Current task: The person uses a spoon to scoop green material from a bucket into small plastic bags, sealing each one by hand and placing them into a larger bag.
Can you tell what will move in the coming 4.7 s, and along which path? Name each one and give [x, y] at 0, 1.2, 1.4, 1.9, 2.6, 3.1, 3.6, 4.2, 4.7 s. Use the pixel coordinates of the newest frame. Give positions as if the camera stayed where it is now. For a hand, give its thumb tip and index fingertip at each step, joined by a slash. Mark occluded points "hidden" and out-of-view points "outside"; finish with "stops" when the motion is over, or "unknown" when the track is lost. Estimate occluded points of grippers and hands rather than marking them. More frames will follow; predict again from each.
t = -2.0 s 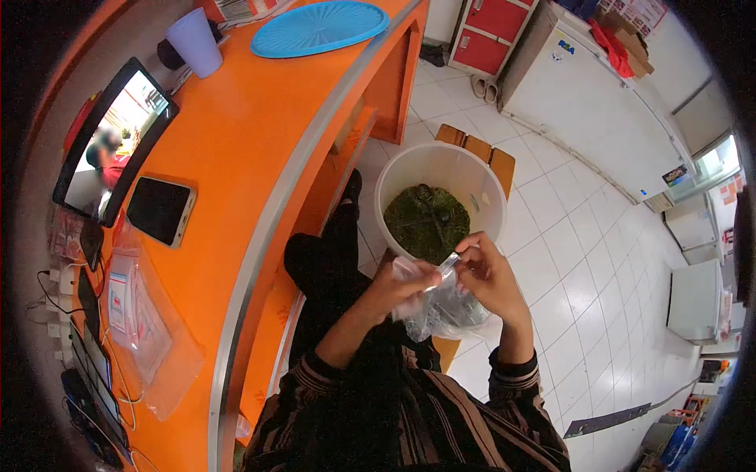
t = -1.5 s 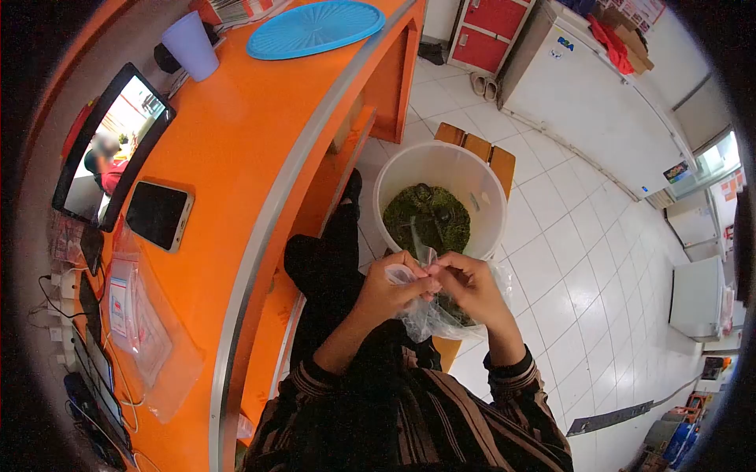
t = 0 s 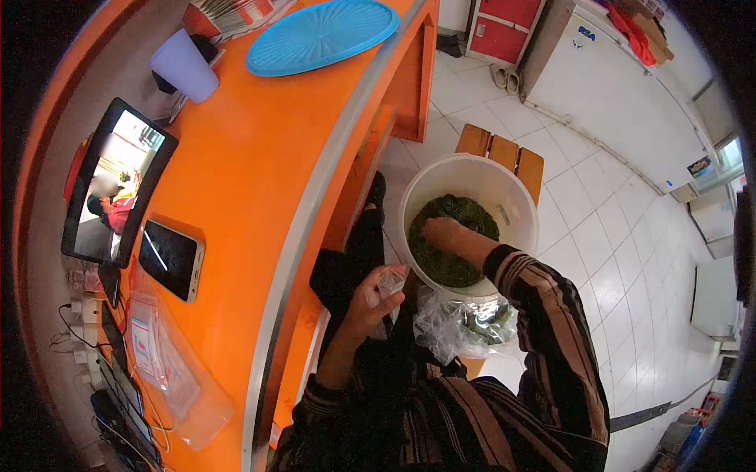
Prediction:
black long-handled spoon: [446, 238] [497, 232] [515, 224] [548, 218] [549, 245] hidden hidden hidden hidden
small clear zip bag: [392, 280] [389, 282] [399, 271] [473, 239] [481, 233] [482, 238] [494, 256] [496, 272] [492, 275]
bunch of empty small zip bags: [374, 295] [386, 285] [387, 283] [468, 252] [473, 245] [461, 235] [467, 256] [463, 267] [462, 268]
left hand: [398, 295]/[397, 269] [404, 289]/[400, 268] [416, 284]/[406, 253] [487, 258]/[471, 215] [495, 250]/[481, 211] [489, 238]/[460, 205] [489, 259]/[484, 246] [483, 267]/[481, 281] [480, 267]/[480, 282]
right hand: [431, 244]/[429, 236] [503, 214]/[503, 213] [539, 204]/[538, 203] [582, 207]/[583, 207] [560, 251]/[572, 245] [492, 246]/[496, 240] [518, 247]/[512, 248] [516, 254]/[515, 263] [508, 248]/[508, 255]

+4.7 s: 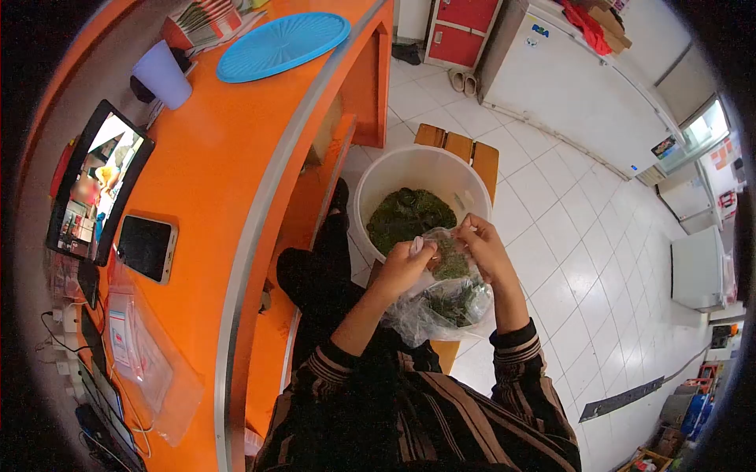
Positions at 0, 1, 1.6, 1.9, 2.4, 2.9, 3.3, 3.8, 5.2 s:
small clear zip bag: [446, 251] [452, 253] [499, 277] hidden hidden hidden hidden hidden hidden
small clear zip bag: hidden hidden hidden [415, 266] [441, 273] [408, 253] [402, 246] [403, 273] [359, 245]
bunch of empty small zip bags: [416, 247] [421, 249] [382, 250] [400, 267] [387, 270] [386, 280] [398, 287] [393, 290] [350, 262]
left hand: [433, 243]/[436, 259] [448, 257]/[445, 239] [415, 249]/[410, 238] [396, 251]/[412, 237] [408, 262]/[415, 255] [417, 280]/[412, 278] [414, 274]/[404, 271] [410, 282]/[406, 246] [378, 261]/[358, 220]
right hand: [460, 225]/[461, 232] [473, 241]/[470, 241] [520, 273]/[517, 271] [439, 263]/[439, 254] [454, 254]/[453, 245] [418, 277]/[419, 271] [430, 268]/[436, 259] [405, 267]/[404, 231] [481, 192]/[486, 191]

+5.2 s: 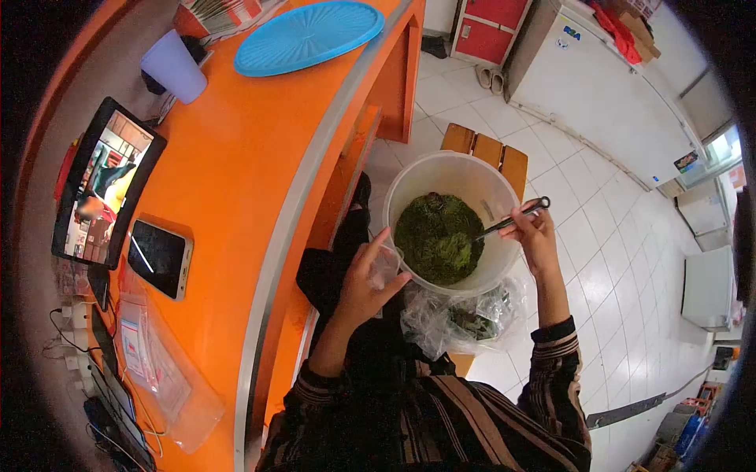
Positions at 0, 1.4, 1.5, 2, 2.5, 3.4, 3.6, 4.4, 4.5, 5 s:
black long-handled spoon: [496, 228] [527, 252] [534, 250] hidden hidden [456, 217] stops
small clear zip bag: [387, 258] [470, 234] [468, 234] [477, 239] [469, 254] [496, 293] [508, 299] hidden hidden hidden
small clear zip bag: hidden hidden hidden hidden hidden hidden hidden [465, 294] [459, 281] [437, 284]
bunch of empty small zip bags: [377, 276] [462, 248] [460, 247] [441, 251] [443, 258] [456, 284] [399, 257] [423, 293] [419, 290] [427, 290]
left hand: [406, 276]/[387, 232] [484, 254]/[470, 211] [482, 253]/[468, 212] [473, 250]/[459, 221] [468, 258]/[458, 240] [488, 284]/[484, 275] [433, 253]/[433, 241] [448, 302]/[447, 297] [441, 297]/[438, 291] [429, 290]/[422, 286]
right hand: [517, 209]/[521, 208] [537, 263]/[556, 269] [547, 261]/[565, 269] [486, 241]/[479, 243] [485, 250]/[481, 248] [512, 285]/[513, 279] [533, 289]/[530, 287] [461, 291]/[477, 282] [465, 273]/[486, 268] [441, 294]/[442, 282]

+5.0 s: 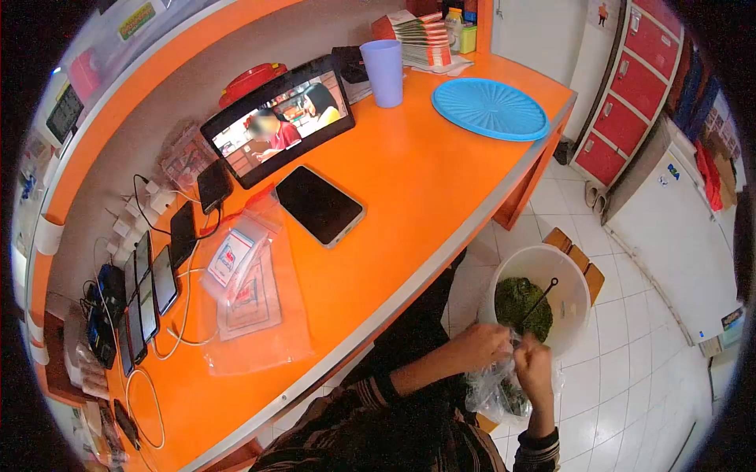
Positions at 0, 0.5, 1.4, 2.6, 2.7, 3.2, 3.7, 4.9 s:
black long-handled spoon: [535, 304] [535, 304] [532, 302] [594, 312] [600, 313] [600, 326] hidden hidden
small clear zip bag: [514, 342] [539, 322] [474, 311] [531, 312] [539, 313] [554, 311] [547, 310] [541, 379]
bunch of empty small zip bags: [508, 342] [516, 343] [464, 318] [520, 317] [529, 319] [545, 317] [538, 311] [505, 326]
left hand: [507, 345]/[502, 339] [528, 347]/[526, 328] [485, 330]/[489, 297] [536, 334]/[541, 289] [544, 334]/[547, 291] [558, 327]/[560, 293] [561, 323]/[558, 296] [517, 319]/[527, 313]
right hand: [514, 352]/[517, 343] [547, 329]/[565, 320] [530, 291]/[534, 289] [625, 311]/[618, 310] [631, 313]/[624, 312] [603, 344]/[607, 341] [541, 324]/[554, 311] [552, 374]/[560, 364]

